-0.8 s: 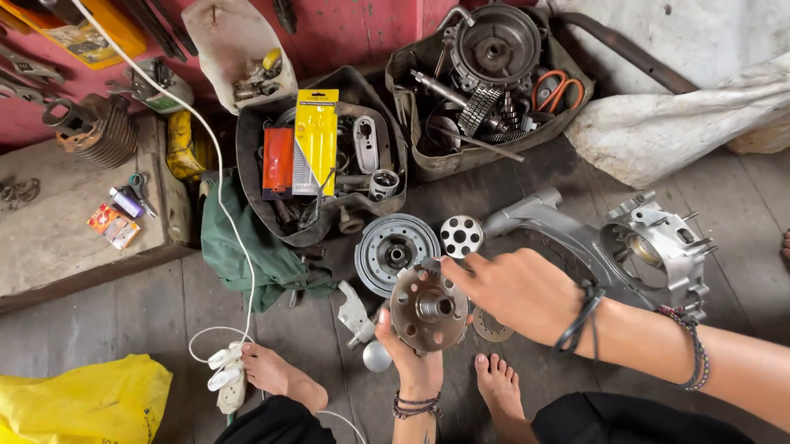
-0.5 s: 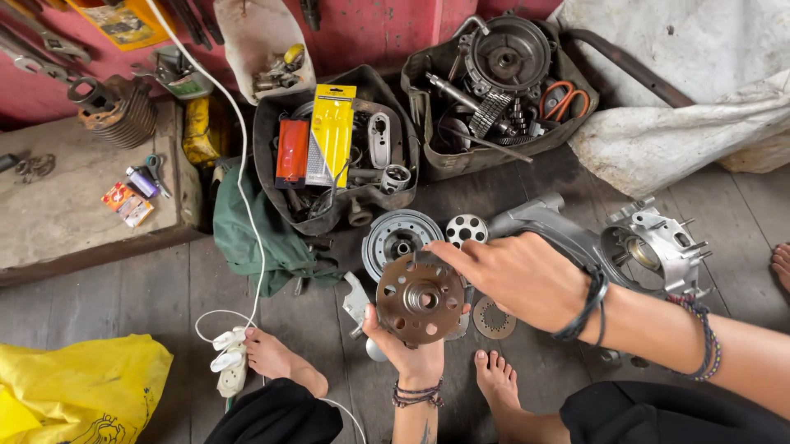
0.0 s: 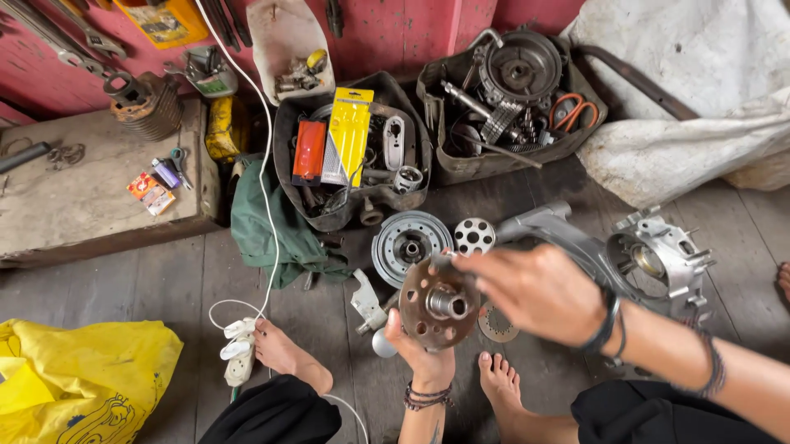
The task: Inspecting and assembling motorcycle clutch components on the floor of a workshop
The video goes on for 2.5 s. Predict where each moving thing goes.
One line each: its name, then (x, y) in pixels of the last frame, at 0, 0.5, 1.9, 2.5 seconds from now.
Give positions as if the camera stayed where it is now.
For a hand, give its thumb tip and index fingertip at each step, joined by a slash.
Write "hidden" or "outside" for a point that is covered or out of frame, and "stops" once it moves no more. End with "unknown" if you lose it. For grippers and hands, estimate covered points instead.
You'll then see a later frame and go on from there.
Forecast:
left hand: (392, 309)/(428, 270) (394, 311)/(433, 264) (413, 316)/(450, 271) (418, 316)/(450, 268)
right hand: (486, 278)/(461, 258) (481, 286)/(461, 267) (468, 280)/(451, 275) (467, 280)/(450, 273)

